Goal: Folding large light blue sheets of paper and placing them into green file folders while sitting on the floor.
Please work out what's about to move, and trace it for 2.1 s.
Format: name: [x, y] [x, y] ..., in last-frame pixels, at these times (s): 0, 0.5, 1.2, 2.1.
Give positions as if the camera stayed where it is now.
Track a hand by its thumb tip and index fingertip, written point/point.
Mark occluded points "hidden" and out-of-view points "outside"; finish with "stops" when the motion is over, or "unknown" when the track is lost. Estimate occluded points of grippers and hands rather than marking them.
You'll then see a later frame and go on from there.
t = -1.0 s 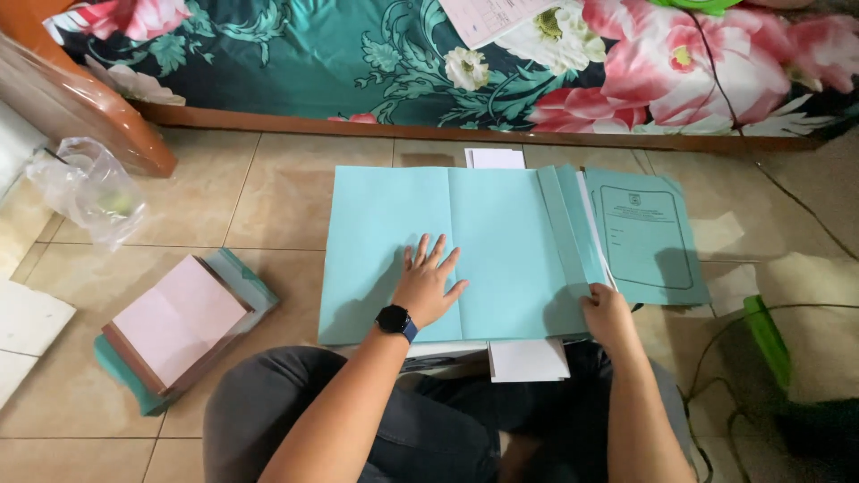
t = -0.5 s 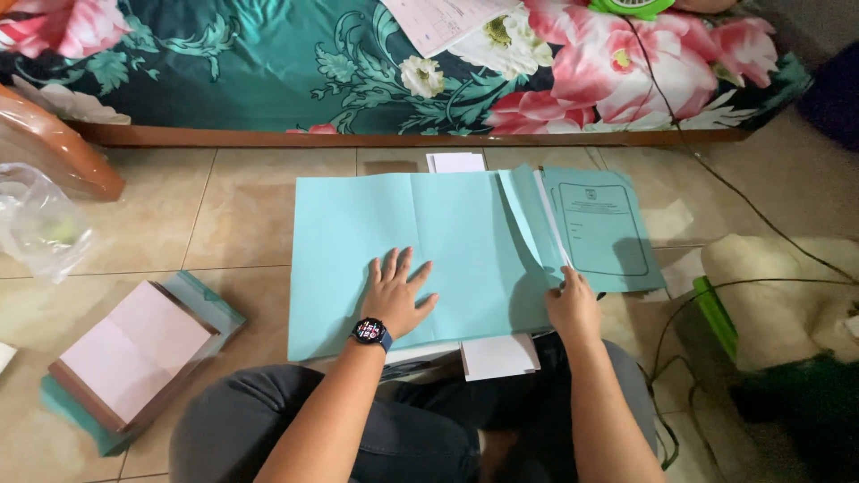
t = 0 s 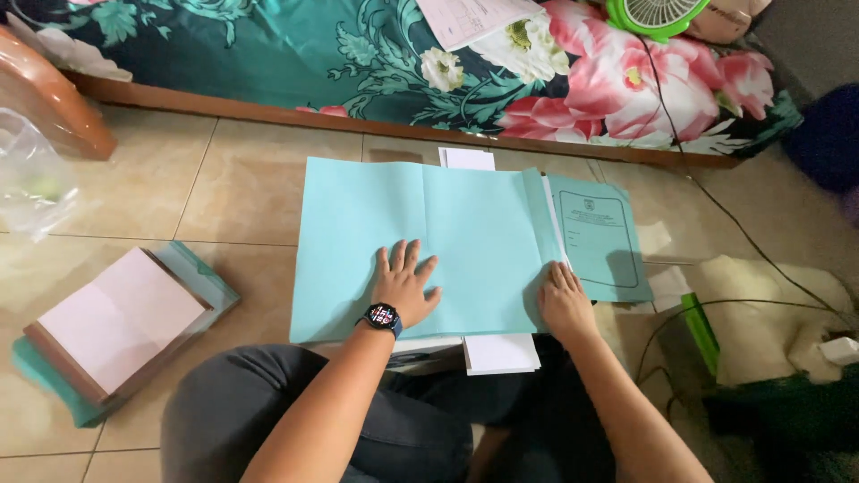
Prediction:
left hand: [436, 289]/[432, 260] [455, 267]/[443, 239] [459, 266]/[443, 239] [561, 287]/[552, 259]
right hand: [540, 290]/[548, 284] [507, 255]/[521, 227] [502, 241]/[511, 215] [581, 301]/[571, 293]

